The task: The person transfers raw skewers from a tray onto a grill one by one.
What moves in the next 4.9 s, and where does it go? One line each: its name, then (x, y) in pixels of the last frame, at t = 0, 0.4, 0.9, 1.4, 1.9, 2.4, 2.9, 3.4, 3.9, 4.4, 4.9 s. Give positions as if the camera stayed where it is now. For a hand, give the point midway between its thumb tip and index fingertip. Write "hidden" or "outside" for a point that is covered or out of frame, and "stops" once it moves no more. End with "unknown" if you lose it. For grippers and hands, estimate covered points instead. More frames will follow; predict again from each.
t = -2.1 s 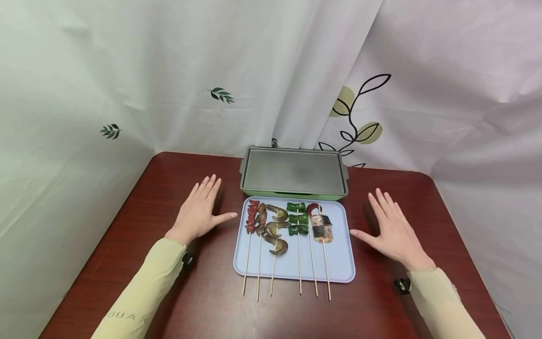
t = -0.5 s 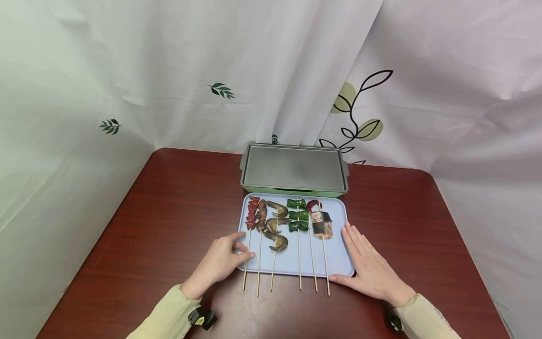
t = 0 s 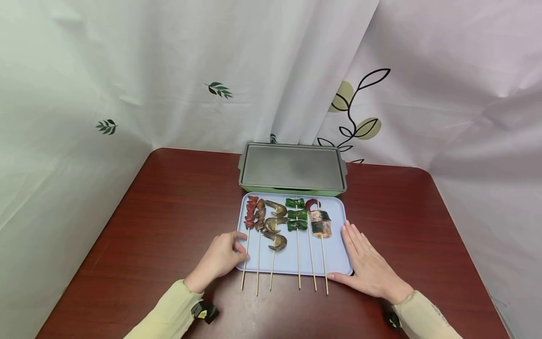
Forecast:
red meat skewer: (250, 218) (250, 219) (249, 219) (252, 206) (247, 166) (249, 159) stops
left hand: (242, 251) (242, 250) (240, 252) (239, 246) (239, 204) (242, 190) (243, 188) (239, 185) (241, 189) (244, 195) (250, 223)

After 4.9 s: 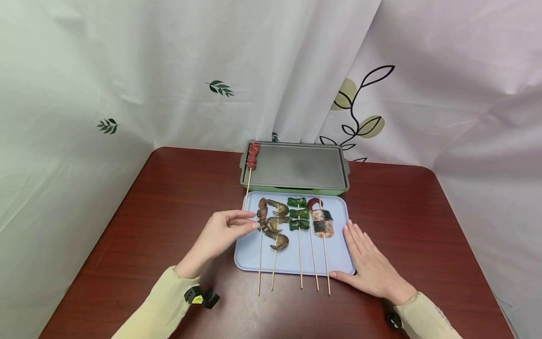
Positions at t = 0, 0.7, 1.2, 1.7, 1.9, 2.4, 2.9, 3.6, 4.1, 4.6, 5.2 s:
brown meat skewer: (263, 219) (263, 219) (263, 219) (261, 220) (261, 220) (262, 220) (264, 216) (277, 211) (285, 193) (279, 161) (272, 138)
left hand: (251, 223) (254, 244) (257, 251) (259, 253) (258, 255) (257, 257) (254, 255) (262, 254) (269, 239) (267, 205) (264, 175)

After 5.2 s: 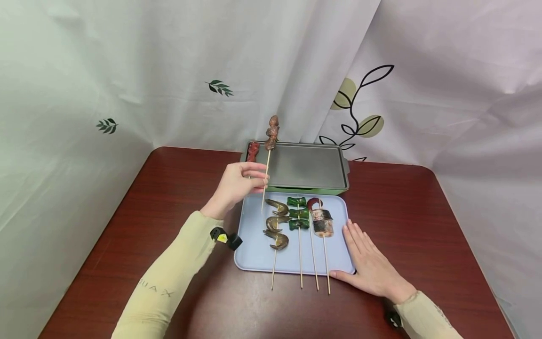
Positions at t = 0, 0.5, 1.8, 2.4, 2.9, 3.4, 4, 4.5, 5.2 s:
brown meat skewer: (272, 137) (270, 145) (263, 160) stops
left hand: (263, 175) (261, 176) (256, 185) (254, 175) (260, 192) (265, 223) (271, 257) (273, 261) (274, 264)

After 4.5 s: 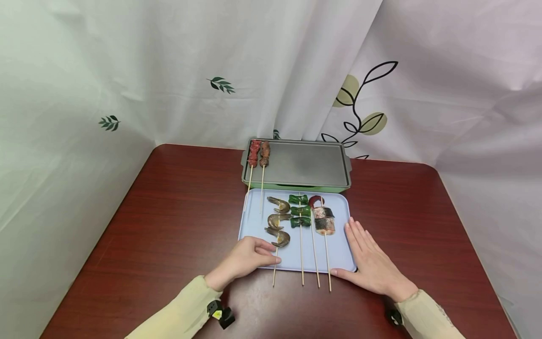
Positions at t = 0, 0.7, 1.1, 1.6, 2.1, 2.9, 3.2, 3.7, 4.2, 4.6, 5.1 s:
shrimp skewer: (278, 221) (278, 221) (278, 220) (277, 219) (277, 218) (291, 199) (290, 172) (287, 148) (283, 155) (283, 161) (282, 162)
left hand: (274, 259) (275, 262) (272, 260) (268, 257) (268, 255) (278, 241) (281, 212) (283, 181) (283, 183) (282, 188) (280, 189)

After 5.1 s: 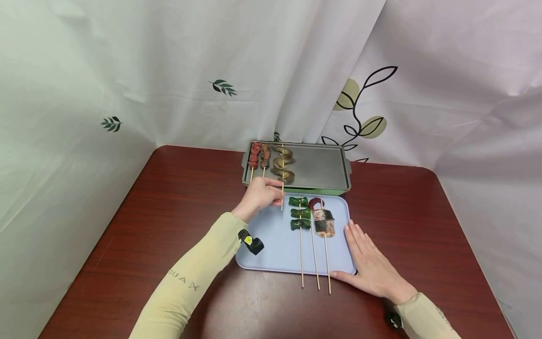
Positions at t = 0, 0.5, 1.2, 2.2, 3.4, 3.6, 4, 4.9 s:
left hand: (280, 191) (277, 190) (277, 181) (290, 225) (299, 250) (301, 252) (301, 252) (298, 256)

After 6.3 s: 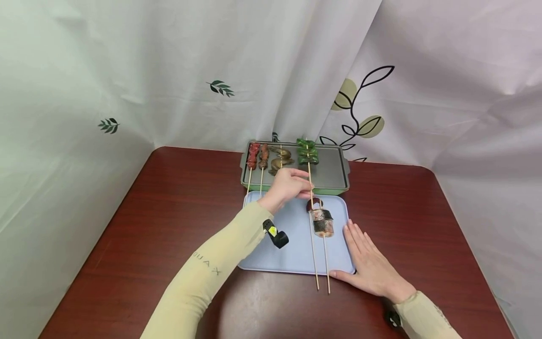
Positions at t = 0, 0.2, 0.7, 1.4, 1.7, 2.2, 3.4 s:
left hand: (309, 182) (306, 185) (304, 187) (319, 214) (318, 242) (310, 255) (303, 251)

